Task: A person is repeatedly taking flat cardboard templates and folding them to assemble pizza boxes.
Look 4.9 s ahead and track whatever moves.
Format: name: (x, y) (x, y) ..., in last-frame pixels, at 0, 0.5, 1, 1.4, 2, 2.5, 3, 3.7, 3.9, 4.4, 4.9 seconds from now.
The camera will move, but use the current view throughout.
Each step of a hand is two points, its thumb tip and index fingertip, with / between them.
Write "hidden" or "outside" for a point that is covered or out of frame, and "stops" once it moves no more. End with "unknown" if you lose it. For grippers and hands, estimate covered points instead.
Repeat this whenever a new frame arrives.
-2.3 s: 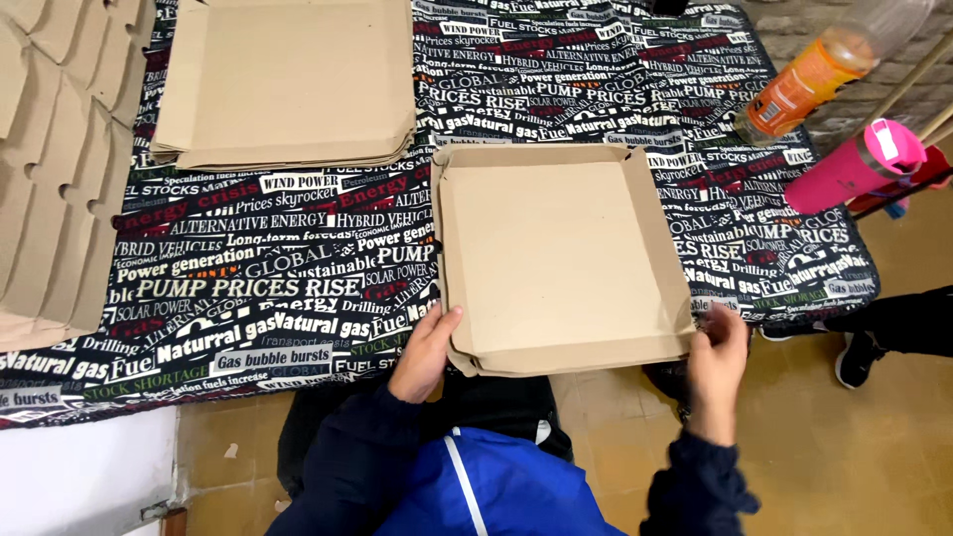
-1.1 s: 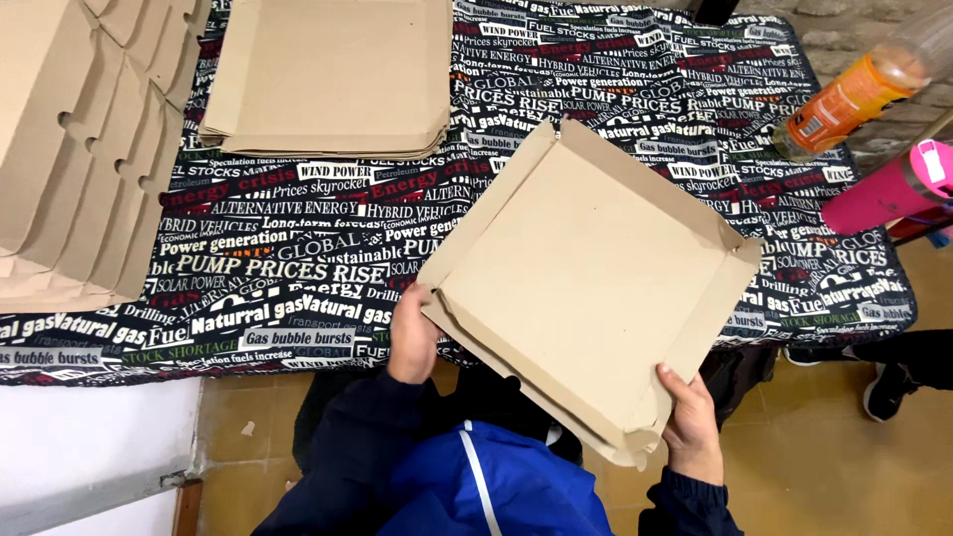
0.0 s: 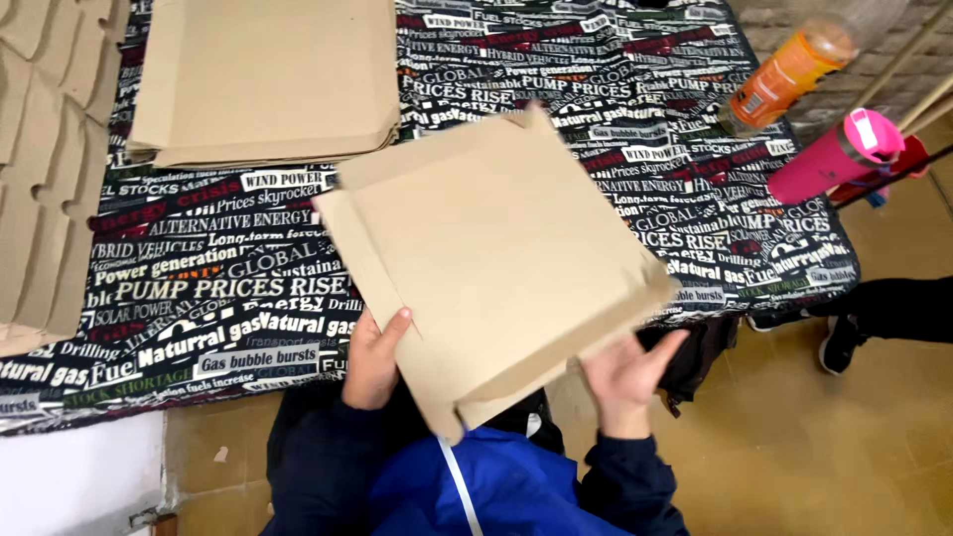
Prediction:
flattened cardboard pizza box: (488, 265) (491, 258) (505, 295) (503, 323) (502, 323) (442, 187) (246, 78) (248, 76) (255, 75) (258, 70) (259, 62)
left hand: (410, 309)/(406, 297) (442, 321)/(430, 311) (310, 302)/(376, 277) (373, 308)/(385, 290) (395, 323)/(402, 308) (313, 279)/(321, 249) (253, 151)/(252, 150) (274, 151)/(284, 161) (287, 163)/(295, 169) (280, 140)/(286, 152) (280, 140)/(284, 149)
right hand: (688, 331)/(629, 285) (582, 324)/(574, 315) (621, 333)/(608, 327) (631, 324)/(610, 337) (641, 299)/(598, 296) (691, 281)/(638, 238) (549, 291)/(551, 278) (558, 286)/(551, 285) stops

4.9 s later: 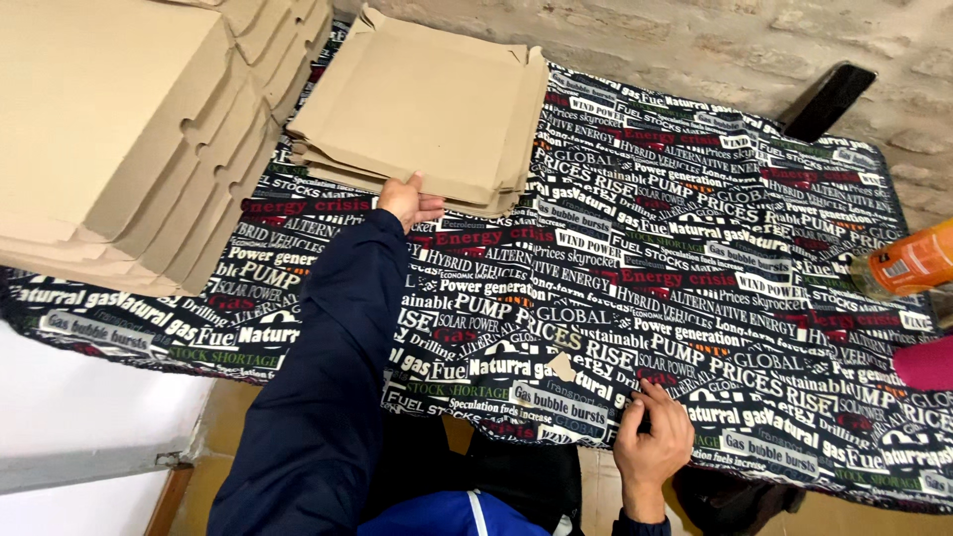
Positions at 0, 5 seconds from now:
left hand: (418, 175)/(415, 182) outside

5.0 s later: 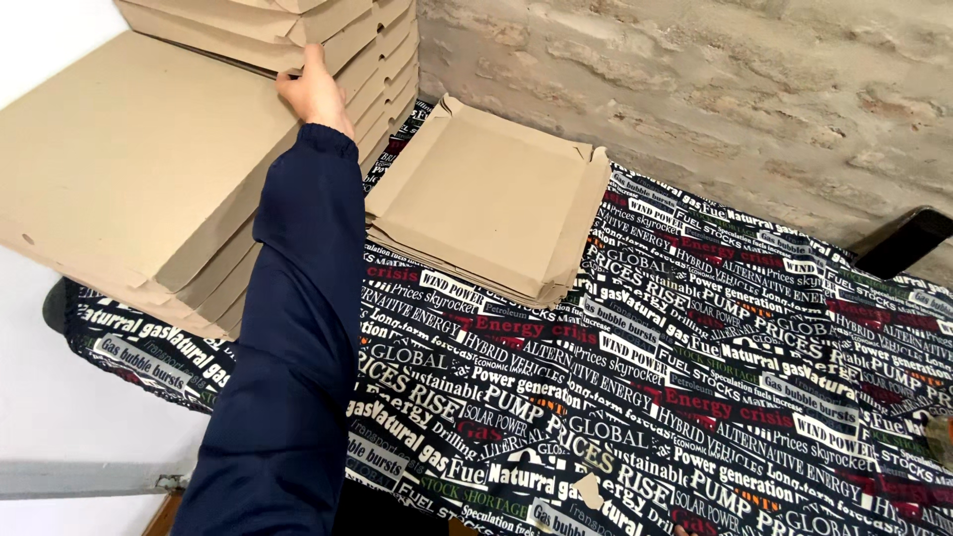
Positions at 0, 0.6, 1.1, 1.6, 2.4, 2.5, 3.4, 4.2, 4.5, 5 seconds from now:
short stack of folded pizza boxes: (276, 27) (288, 24) (304, 28) (390, 69) (652, 247) (666, 253) (839, 350) (881, 275) (848, 295) (848, 295)
folded cardboard pizza box: hidden hidden hidden hidden (641, 178) (652, 183) (824, 281) (877, 224) (868, 224) (868, 224)
left hand: (315, 53)/(297, 66) (327, 59)/(321, 75) (353, 83)/(322, 98) (371, 130)/(365, 130) (528, 307)/(523, 307) (539, 316)/(532, 316) (625, 361)/(620, 344) (690, 303)/(686, 303) (676, 324)/(660, 311) (578, 399)/(584, 388)

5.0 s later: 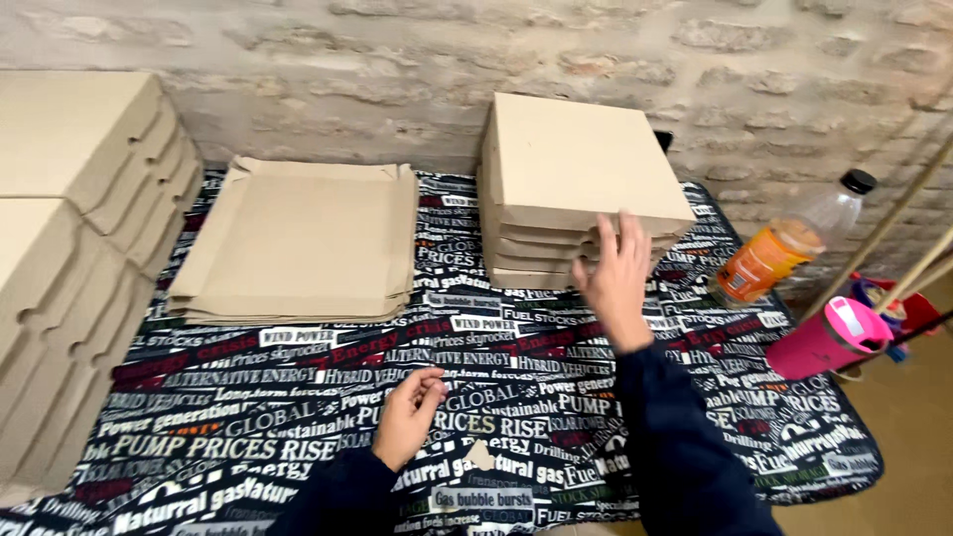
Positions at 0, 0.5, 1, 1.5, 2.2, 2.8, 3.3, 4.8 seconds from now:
folded cardboard pizza box: (584, 161) (585, 179) (522, 341) (518, 401) (410, 428) (369, 462) (430, 462) (402, 437)
left hand: (440, 384)/(444, 372) (427, 388)/(434, 376) (383, 394)/(400, 383) (402, 450)/(404, 412) outside/(260, 457) outside/(198, 523) outside outside
right hand: (577, 263)/(602, 223) (588, 244)/(583, 221) (506, 451)/(512, 434) (528, 501)/(535, 467) (710, 500)/(725, 512) outside outside/(583, 517) (535, 523)/(551, 478)

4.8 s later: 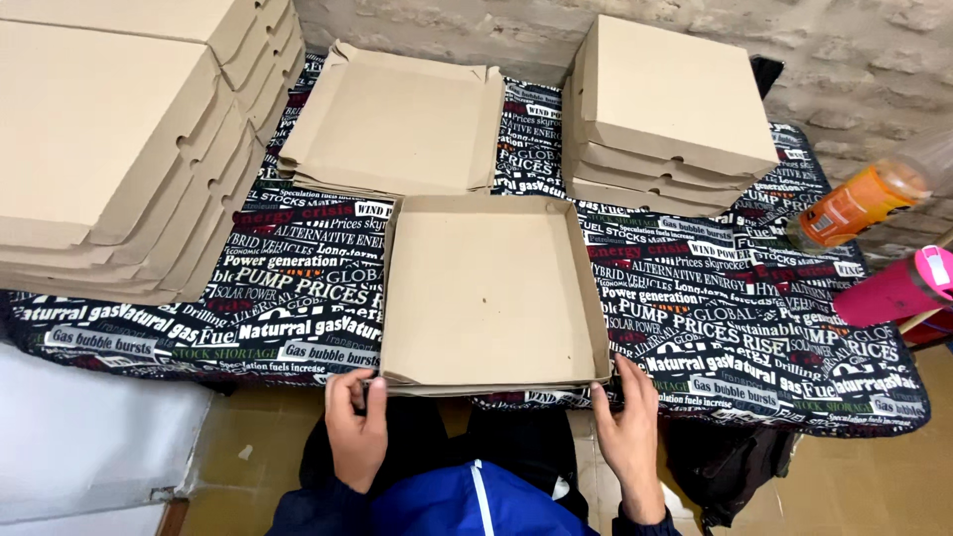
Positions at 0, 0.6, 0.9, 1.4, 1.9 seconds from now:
folded cardboard pizza box: (491, 295) (490, 290) (493, 289) (498, 293) (516, 297)
left hand: (383, 384)/(380, 376) (403, 389)/(388, 378) (393, 382)/(387, 380) (408, 374)/(392, 357) (435, 401)/(446, 384)
right hand: (597, 387)/(616, 356) (591, 391)/(601, 359) (588, 391)/(586, 378) (590, 393)/(588, 381) (612, 397)/(640, 382)

